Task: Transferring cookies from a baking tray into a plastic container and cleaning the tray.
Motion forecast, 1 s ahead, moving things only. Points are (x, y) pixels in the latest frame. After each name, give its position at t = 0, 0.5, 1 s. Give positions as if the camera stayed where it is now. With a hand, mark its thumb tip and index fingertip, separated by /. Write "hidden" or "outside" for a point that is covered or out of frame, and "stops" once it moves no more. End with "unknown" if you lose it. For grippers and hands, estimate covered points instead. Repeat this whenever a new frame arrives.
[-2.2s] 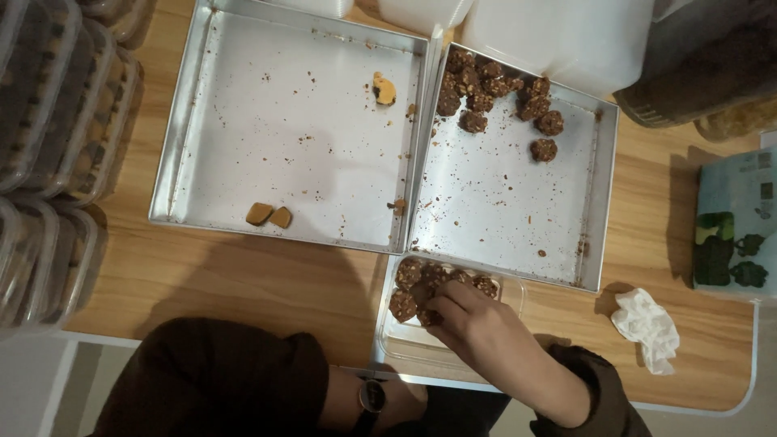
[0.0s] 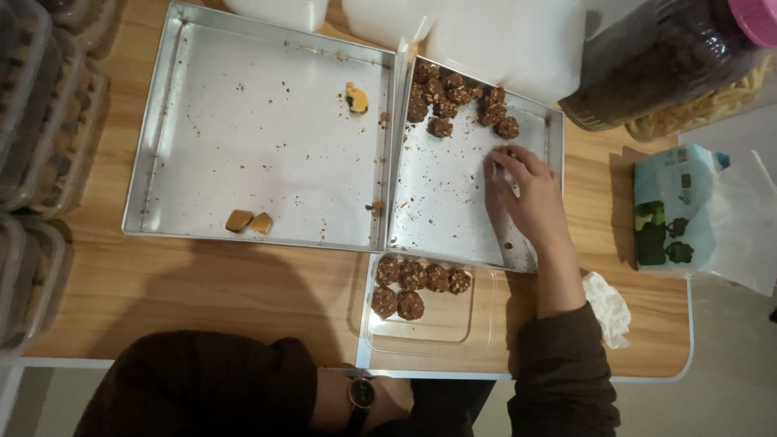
chocolate nut cookie: (500, 157) (504, 190) (494, 199)
right hand: (498, 175)/(495, 156) (502, 195)/(514, 170) (502, 212)/(487, 189)

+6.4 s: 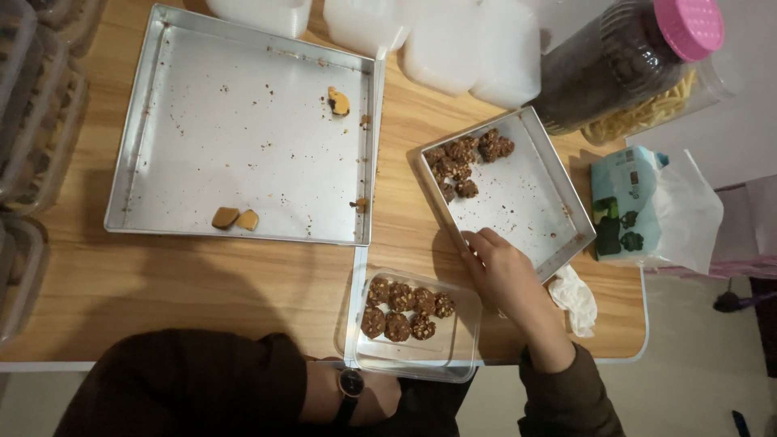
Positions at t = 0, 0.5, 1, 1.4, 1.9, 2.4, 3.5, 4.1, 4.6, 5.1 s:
small metal baking tray: (506, 194) (471, 183) (455, 175) (453, 167) (451, 160) stops
clear plastic container: hidden hidden (415, 319) (417, 316) (424, 306) (421, 293) stops
chocolate nut cookie: (501, 147) (501, 147) (501, 147) (501, 147) (501, 147) (403, 125) (456, 309) (451, 301) (450, 292) (448, 290)
right hand: (464, 254)/(464, 237) (467, 274)/(460, 269) (488, 277)/(462, 267) (487, 266)/(463, 256) (457, 237)/(448, 224) (424, 142)/(405, 123) (465, 308)/(457, 308) (456, 319)/(453, 291) (454, 306)/(452, 287) (454, 302)/(452, 289)

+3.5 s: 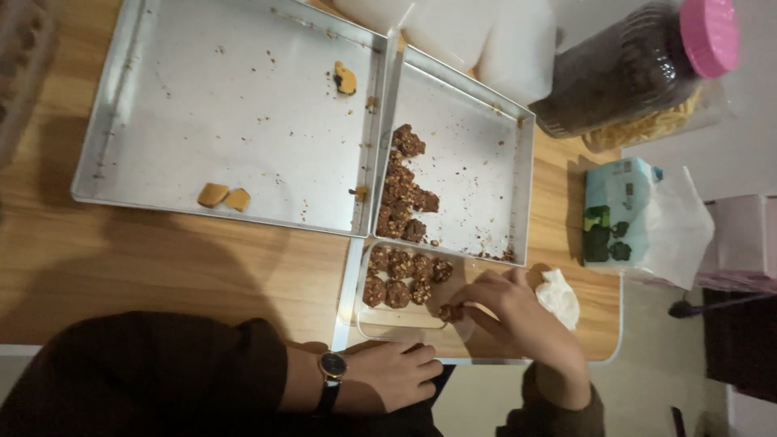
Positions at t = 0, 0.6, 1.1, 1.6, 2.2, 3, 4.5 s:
chocolate nut cookie: (452, 312) (446, 304) (445, 294) stops
chocolate nut cookie: (427, 202) (427, 202) (427, 202) (427, 202) (427, 202) (449, 203) (444, 315)
right hand: (462, 313)/(453, 312) (450, 322)/(450, 294) (449, 309)/(449, 289) (449, 305)/(449, 291) (452, 221)/(448, 210) (453, 215)/(450, 204) (440, 314)/(437, 320)

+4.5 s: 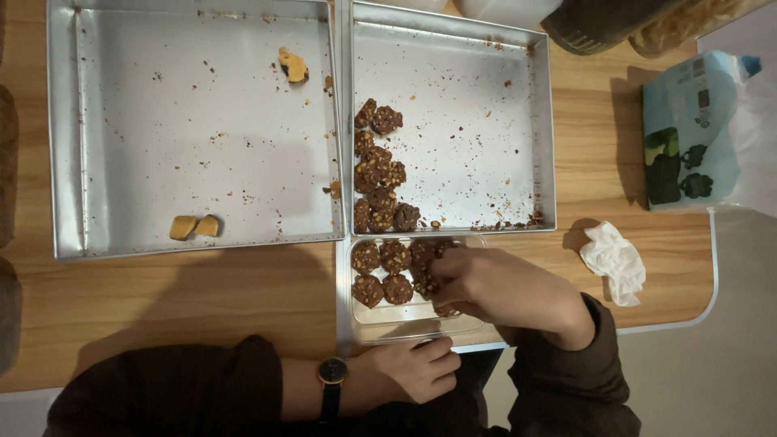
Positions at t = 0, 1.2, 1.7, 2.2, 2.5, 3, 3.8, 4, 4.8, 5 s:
chocolate nut cookie: (407, 217) (407, 217) (407, 217) (405, 223) (404, 223) (416, 226) (442, 319) (437, 317) (432, 308) (430, 308)
right hand: (447, 304)/(445, 310) (451, 303)/(462, 315) (426, 221)/(416, 205) (414, 230)/(417, 228) (415, 232)/(402, 217) (412, 234)/(412, 230) (438, 332)/(422, 328) (438, 322)/(423, 324) (447, 305)/(441, 312) (444, 307)/(439, 315)

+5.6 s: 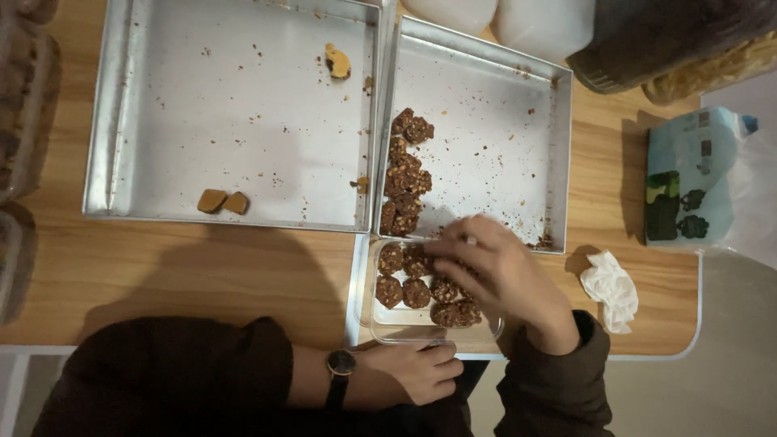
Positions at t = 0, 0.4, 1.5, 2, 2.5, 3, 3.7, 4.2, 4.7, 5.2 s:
chocolate nut cookie: (408, 206) (408, 206) (445, 199) (427, 326) (422, 319) stops
right hand: (435, 273)/(425, 254) (412, 252)/(408, 218) (440, 215)/(437, 196) (428, 325)/(417, 318) (425, 319)/(429, 321) (448, 309)/(431, 301) (465, 275)/(454, 266) (460, 212)/(454, 205) (405, 229)/(399, 208) (405, 225)/(408, 213)

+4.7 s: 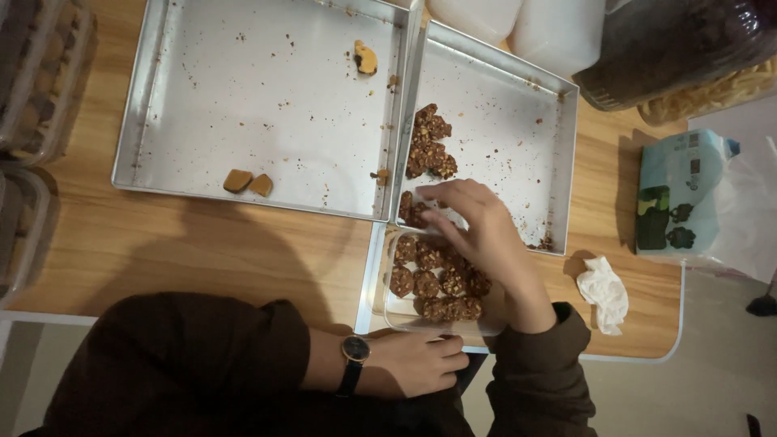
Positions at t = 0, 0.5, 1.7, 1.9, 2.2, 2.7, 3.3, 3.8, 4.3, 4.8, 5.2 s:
chocolate nut cookie: (406, 205) (416, 206) (400, 304) stops
chocolate nut cookie: (419, 215) (419, 215) (419, 215) (419, 215) (419, 215) (419, 215) (435, 210) (437, 216) (449, 221) (411, 257) (410, 263)
right hand: (423, 219)/(418, 199) (420, 216)/(424, 205) (408, 303)/(401, 297) (405, 307)/(398, 299) (408, 304)/(402, 298) (470, 205)/(463, 196) (440, 218)/(432, 196) (439, 223)/(429, 202) (447, 230)/(448, 212) (412, 272)/(402, 260) (408, 280)/(400, 262)

